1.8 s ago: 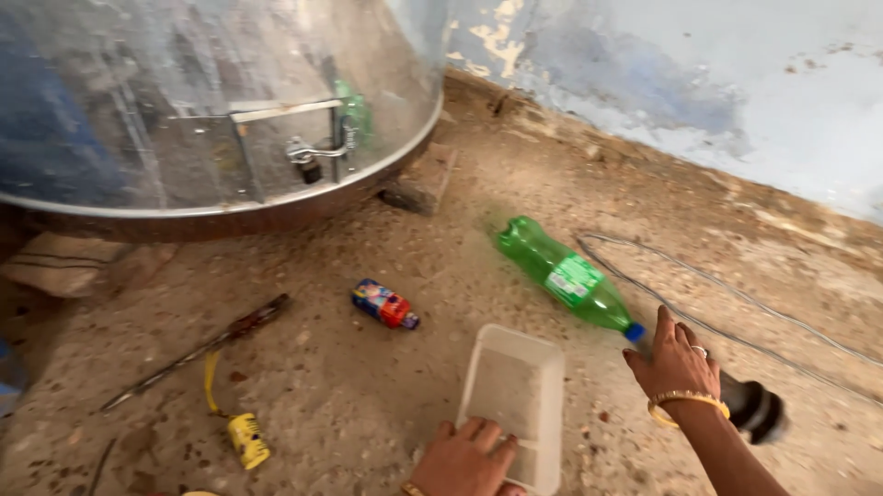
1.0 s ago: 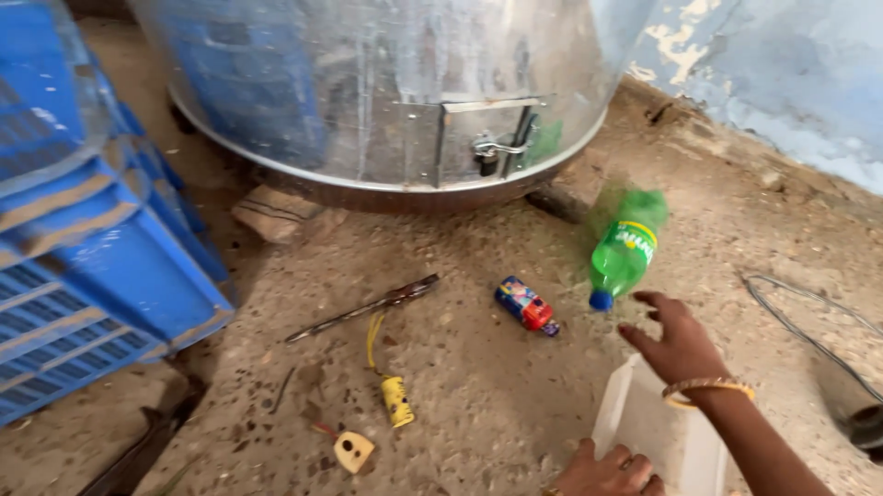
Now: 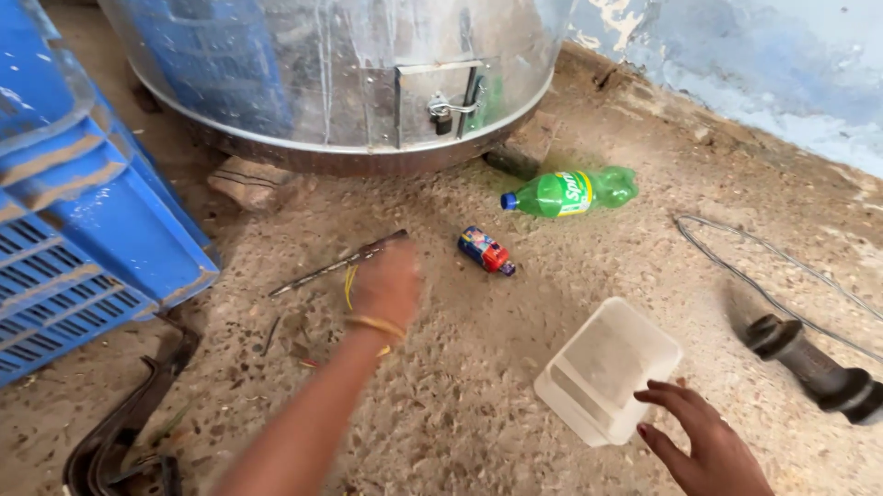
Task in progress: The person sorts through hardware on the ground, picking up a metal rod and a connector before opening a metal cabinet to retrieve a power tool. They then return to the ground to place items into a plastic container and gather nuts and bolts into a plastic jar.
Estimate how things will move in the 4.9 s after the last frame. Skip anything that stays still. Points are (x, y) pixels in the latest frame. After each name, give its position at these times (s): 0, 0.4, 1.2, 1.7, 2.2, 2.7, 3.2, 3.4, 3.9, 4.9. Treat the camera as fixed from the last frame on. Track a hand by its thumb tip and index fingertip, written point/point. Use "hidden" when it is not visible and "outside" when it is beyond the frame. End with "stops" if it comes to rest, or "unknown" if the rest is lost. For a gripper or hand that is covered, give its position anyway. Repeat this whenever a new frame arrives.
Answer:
long metal screwdriver with brown handle: (338, 265) (344, 261) (428, 267) (534, 287) (558, 334) (559, 323) (878, 362) outside hidden hidden
left hand: (417, 282)/(415, 258) (358, 290)/(342, 259) (430, 275)/(427, 265) (535, 294)/(531, 287) (569, 332)/(555, 320) (551, 323)/(554, 311) (849, 365)/(829, 338) outside unknown
right hand: (637, 429)/(636, 395) (599, 388)/(602, 363) (557, 387)/(557, 365) (580, 380)/(583, 347) (575, 390)/(563, 387) (573, 389)/(554, 383) (876, 406)/(802, 395) outside unknown

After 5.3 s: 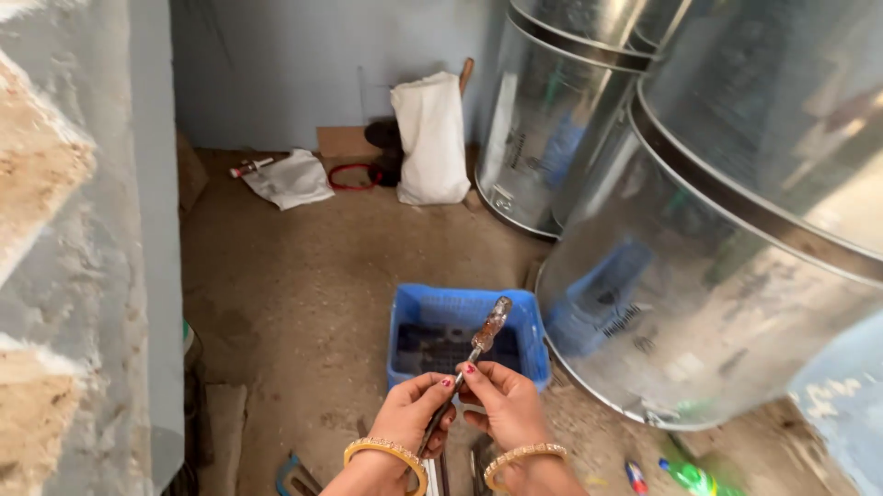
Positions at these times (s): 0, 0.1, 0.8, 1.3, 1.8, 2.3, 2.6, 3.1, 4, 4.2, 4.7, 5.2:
long metal screwdriver with brown handle: (464, 369) (444, 343) (398, 177) (332, 117) (325, 61) (326, 44) (301, 19) (287, 3) (230, 45) (214, 51) (171, 83) (162, 105)
brown metal cabinet door with handle: (192, 172) (192, 172) (192, 172) (192, 172) (192, 172) (192, 172) (192, 172) (192, 172) (192, 172) (192, 172) (192, 172) (77, 57)
left hand: (449, 381)/(456, 392) (433, 351)/(440, 361) (383, 182)/(389, 192) (318, 111)/(324, 124) (311, 60)/(313, 72) (317, 36)/(326, 44) (298, 18)/(305, 28) (287, 8)/(295, 14) (236, 46)/(237, 50) (222, 53)/(221, 58) (184, 84)/(182, 86) (172, 105)/(169, 108)
right hand: (468, 368)/(460, 374) (451, 337)/(443, 343) (406, 171)/(402, 182) (349, 108)/(348, 121) (337, 58)/(335, 68) (336, 41)/(334, 49) (309, 16)/(309, 25) outside/(296, 2) (235, 3)/(230, 12) (216, 17)/(211, 26) (158, 67)/(156, 74) (136, 99)/(134, 100)

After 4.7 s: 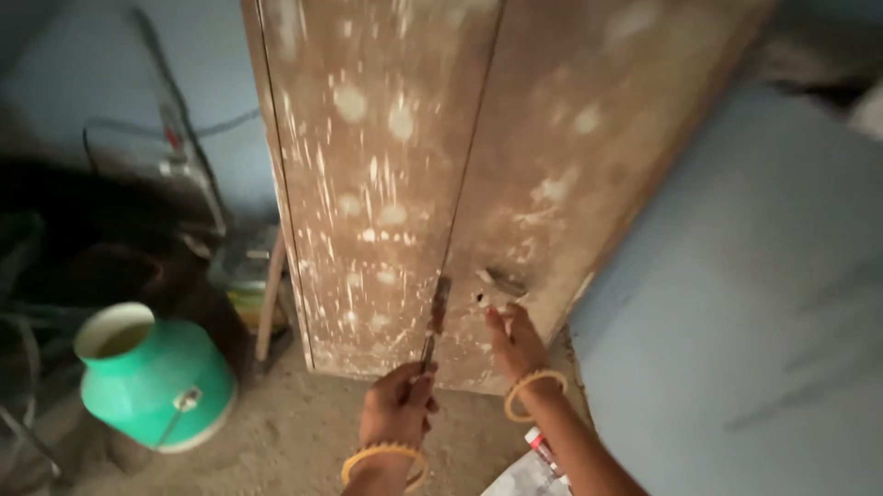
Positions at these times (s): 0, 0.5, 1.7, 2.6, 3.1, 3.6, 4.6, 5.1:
long metal screwdriver with brown handle: (428, 351) (461, 331) (452, 293) (468, 276) (512, 289) (563, 275) (665, 180) (664, 194)
brown metal cabinet door with handle: (566, 179) (557, 196) (576, 218) (586, 214) (675, 238) (762, 245) (790, 204) (790, 204)
angle grinder with black power cord: hidden hidden (522, 127) (522, 127) (522, 127) (522, 127) (522, 127) (580, 91)
left hand: (432, 380)/(439, 372) (463, 348)/(463, 343) (454, 313)/(459, 309) (471, 288)/(474, 295) (515, 305)/(517, 309) (548, 287)/(550, 292) (592, 201)/(583, 178) (615, 175)/(628, 157)
right hand: (494, 309)/(510, 305) (488, 286)/(506, 282) (506, 330)/(517, 318) (515, 190)/(523, 153) (611, 289)/(616, 258) (658, 292)/(671, 229) (681, 216)/(683, 244) unknown

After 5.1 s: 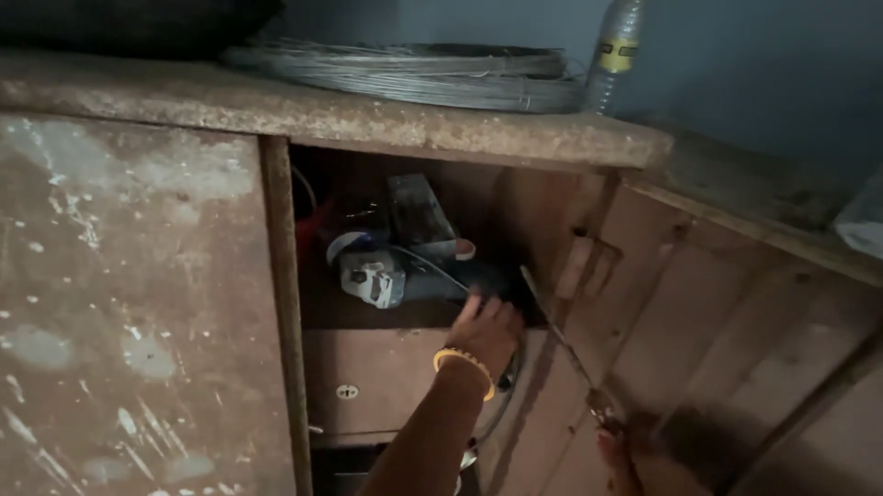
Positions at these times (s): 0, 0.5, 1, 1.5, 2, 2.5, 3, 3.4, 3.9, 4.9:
long metal screwdriver with brown handle: (571, 360) (574, 364) (571, 367) (530, 329) (533, 335) (541, 329) (523, 340) (504, 341) (509, 346) (536, 350)
angle grinder with black power cord: (411, 280) (416, 278) (421, 285) (428, 287) (435, 284) (422, 287) (423, 298) (431, 285) (399, 278) (428, 285)
left hand: (507, 336)/(519, 309) (446, 316)/(450, 290) (384, 239)/(377, 230) (375, 245)/(360, 214) (433, 308)/(428, 240) (403, 315)/(406, 259) (412, 278)/(408, 265) (443, 319)/(432, 263) (485, 322)/(465, 282) (439, 278)/(424, 277)

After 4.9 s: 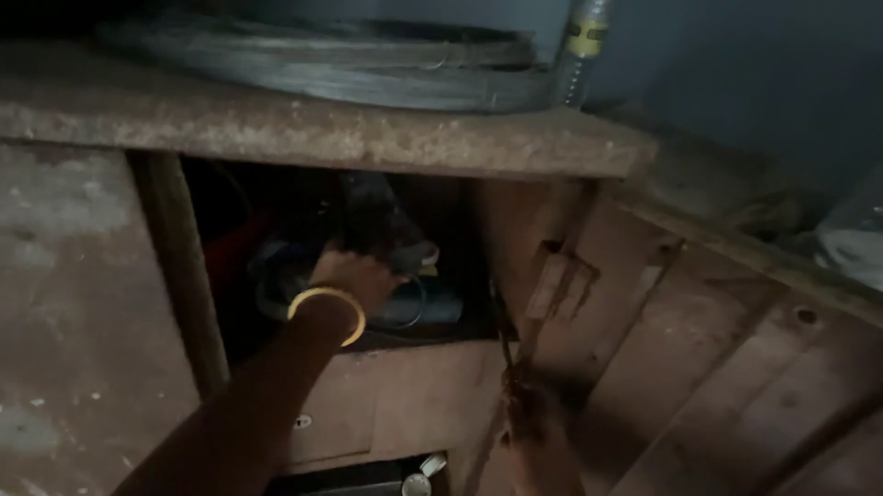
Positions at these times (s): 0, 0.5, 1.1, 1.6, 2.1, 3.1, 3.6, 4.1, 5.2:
long metal screwdriver with brown handle: (508, 358) (503, 353) (485, 316) (487, 308) hidden hidden (477, 314) hidden hidden
brown metal cabinet door with handle: (711, 372) (711, 372) (711, 372) (711, 372) (711, 372) (711, 372) (711, 372) (711, 372) outside
angle grinder with black power cord: (389, 302) (376, 304) (371, 298) (370, 296) (370, 293) (370, 295) (351, 313) stops
left hand: (401, 289)/(385, 288) (381, 293)/(361, 269) (406, 278)/(374, 267) (398, 270)/(375, 271) (384, 271)/(368, 275) (391, 283)/(371, 283) (402, 320)/(384, 252) (450, 388)/(441, 305) outside
right hand: (523, 385)/(505, 381) (487, 403)/(502, 371) (477, 323)/(484, 308) (481, 325)/(496, 315) (446, 358)/(469, 310) (437, 354)/(466, 315) (391, 382)/(436, 311) (447, 421)/(498, 317) unknown

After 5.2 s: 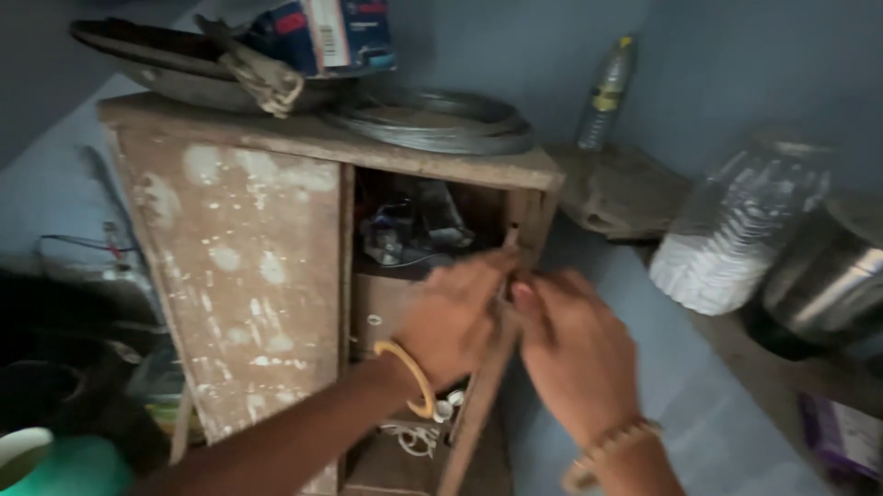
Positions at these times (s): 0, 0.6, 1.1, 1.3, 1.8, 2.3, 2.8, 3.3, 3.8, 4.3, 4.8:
brown metal cabinet door with handle: (490, 365) (427, 335) (439, 311) (440, 307) (441, 315) (441, 315) (441, 315) (441, 315) (441, 315) (441, 315) hidden
left hand: (487, 316)/(515, 259) (331, 244)/(337, 178) (333, 245)/(361, 188) (339, 242)/(360, 189) (355, 293)/(385, 236) (273, 383)/(289, 300) (138, 442)/(136, 309) unknown
right hand: (525, 284)/(525, 285) (384, 252)/(375, 188) (430, 319)/(434, 264) (425, 310)/(431, 257) (408, 310)/(416, 245) (337, 340)/(352, 263) (196, 394)/(255, 280) unknown

